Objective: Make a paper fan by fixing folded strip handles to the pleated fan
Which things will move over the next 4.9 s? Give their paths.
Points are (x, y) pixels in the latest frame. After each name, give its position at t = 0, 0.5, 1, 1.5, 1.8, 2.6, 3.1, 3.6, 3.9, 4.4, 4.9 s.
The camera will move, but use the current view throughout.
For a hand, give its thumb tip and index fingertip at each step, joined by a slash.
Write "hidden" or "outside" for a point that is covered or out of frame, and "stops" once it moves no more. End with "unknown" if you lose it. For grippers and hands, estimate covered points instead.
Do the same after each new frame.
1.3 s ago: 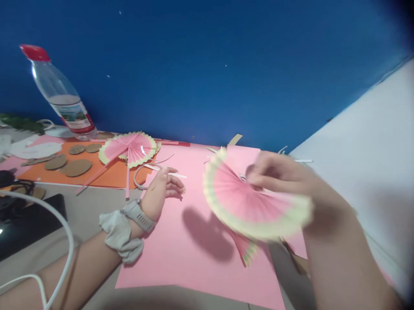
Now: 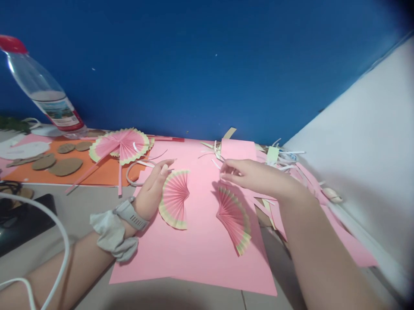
pleated pink fan half with yellow rim: (175, 198) (175, 198) (187, 213) (182, 230) (182, 230) (182, 229) (180, 223) (180, 223) (180, 223) (176, 220) (187, 182)
pleated pink fan half with yellow rim: (234, 217) (234, 220) (230, 215) (223, 217) (216, 218) (215, 219) (215, 219) (206, 199) (205, 205) (207, 204) (206, 177)
left hand: (166, 166)/(175, 162) (169, 168)/(177, 172) (192, 199)/(200, 193) (191, 200)/(191, 195) (191, 200)/(191, 195) (190, 199)/(189, 193) (181, 181)/(184, 180) (164, 167)/(170, 173) (165, 167)/(171, 174) (183, 191)/(181, 186) (190, 202)/(183, 174)
right hand: (223, 177)/(224, 178) (223, 193)/(231, 195) (219, 185)/(227, 190) (213, 184)/(220, 188) (208, 185)/(215, 191) (207, 186)/(213, 191) (226, 169)/(230, 175) (200, 230)/(202, 226) (197, 219)/(200, 217) (201, 210)/(201, 194) (203, 204)/(199, 182)

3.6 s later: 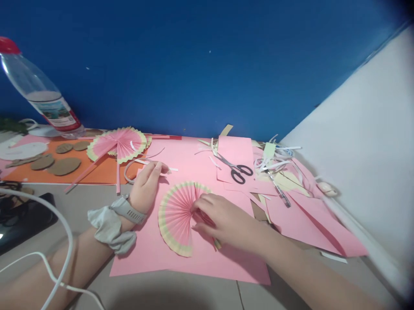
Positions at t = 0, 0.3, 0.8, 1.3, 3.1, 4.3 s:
pleated pink fan half with yellow rim: (176, 217) (176, 217) (173, 214) (185, 178) (177, 170) (177, 170)
pleated pink fan half with yellow rim: (203, 195) (202, 200) (203, 199) (204, 173) (203, 169) (203, 169)
left hand: (161, 163)/(168, 170) (162, 164)/(168, 171) (180, 187)/(179, 182) (188, 197)/(181, 171) (183, 190)/(188, 176) (182, 185)/(186, 174)
right hand: (197, 224)/(199, 220) (194, 214)/(197, 212) (198, 205)/(199, 190) (200, 199)/(197, 179) (182, 234)/(182, 223) (233, 214)/(218, 202)

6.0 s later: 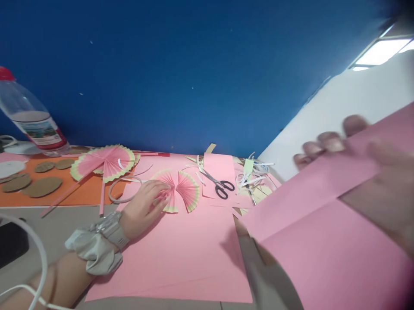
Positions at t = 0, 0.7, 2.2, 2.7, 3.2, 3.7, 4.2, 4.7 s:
pink paper sheet: (343, 241) (210, 273) (200, 259) (204, 262) (207, 259) (210, 252) (209, 256) (208, 256)
long pink paper strip: (336, 168) (210, 177) (197, 198) (192, 189) (191, 197) (186, 201) (186, 198) (187, 197)
left hand: (167, 200)/(172, 190) (197, 224)/(198, 224) (186, 213)/(180, 227) (185, 217)/(184, 227) (182, 214)/(183, 218) (175, 208)/(180, 213) (180, 212)/(180, 219) (178, 211)/(176, 224)
right hand: (337, 143)/(332, 130) (205, 175)/(183, 175) unknown

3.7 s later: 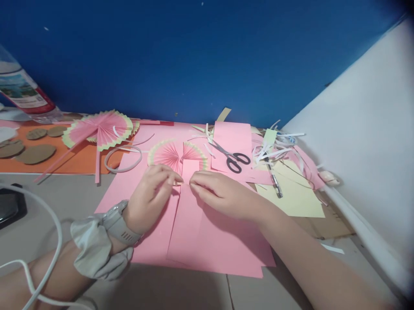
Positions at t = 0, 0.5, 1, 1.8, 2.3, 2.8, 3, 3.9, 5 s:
pink paper sheet: (217, 232) (215, 236) (213, 236) (205, 224) (209, 242) (205, 229) (206, 221) (213, 231) (217, 233)
long pink paper strip: (188, 172) (189, 169) (190, 168) (189, 171) (175, 165) (214, 122) (232, 150) (172, 240) (177, 243)
left hand: (175, 180)/(182, 186) (182, 185)/(182, 193) (179, 183)/(177, 198) (173, 179)/(179, 185) (174, 189)/(188, 190) (184, 184)/(185, 185) (174, 177)/(177, 189) (179, 181)/(183, 188) (178, 178)/(182, 184)
right hand: (194, 185)/(205, 198) (194, 185)/(193, 193) (195, 188)/(195, 195) (206, 175)/(207, 190) (192, 172)/(194, 181) (201, 162)/(199, 162) (198, 174)/(188, 174) (191, 186)/(198, 194) (199, 189)/(210, 198)

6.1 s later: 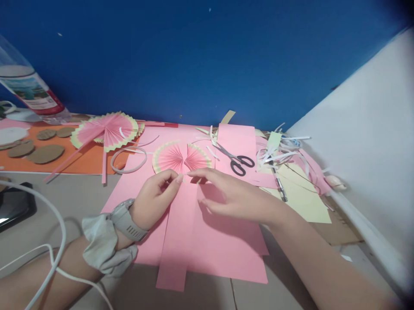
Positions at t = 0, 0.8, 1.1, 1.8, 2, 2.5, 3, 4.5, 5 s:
pink paper sheet: (217, 234) (220, 257) (210, 245) (209, 257) (209, 258) (210, 259) (206, 251) (314, 212) (314, 212)
long pink paper strip: (179, 232) (199, 213) (218, 198) (266, 160) (273, 163) (230, 154) (248, 157) hidden (197, 188)
left hand: (182, 177)/(177, 192) (183, 176)/(191, 188) (197, 194)/(194, 202) (198, 197)/(180, 210) (198, 197)/(180, 210) (203, 213)/(190, 217) (198, 197)/(180, 213) (192, 188)/(191, 199) (195, 192)/(194, 203)
right hand: (204, 197)/(188, 177) (203, 184)/(198, 190) unknown

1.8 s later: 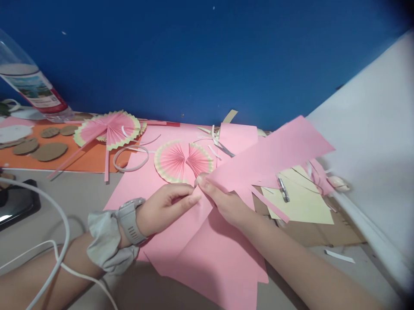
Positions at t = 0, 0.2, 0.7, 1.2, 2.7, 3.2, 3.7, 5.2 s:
pink paper sheet: (210, 254) (211, 255) (212, 256) (208, 248) (317, 211) stops
long pink paper strip: (268, 158) (276, 161) (232, 152) (251, 155) hidden (199, 186) (191, 185) (187, 186)
pink paper strip: (264, 180) (264, 180) (264, 180) (264, 180) (264, 180) (264, 180) (225, 168) (208, 183)
left hand: (199, 195)/(182, 207) (200, 194)/(182, 207) (205, 211)/(192, 215) (200, 195)/(182, 210) (194, 186)/(193, 197) (197, 190)/(195, 201) (189, 180)/(188, 183) (187, 180)/(180, 188)
right hand: (201, 179)/(194, 188) (201, 177)/(195, 193) (203, 174)/(196, 186) (207, 170)/(197, 177) unknown

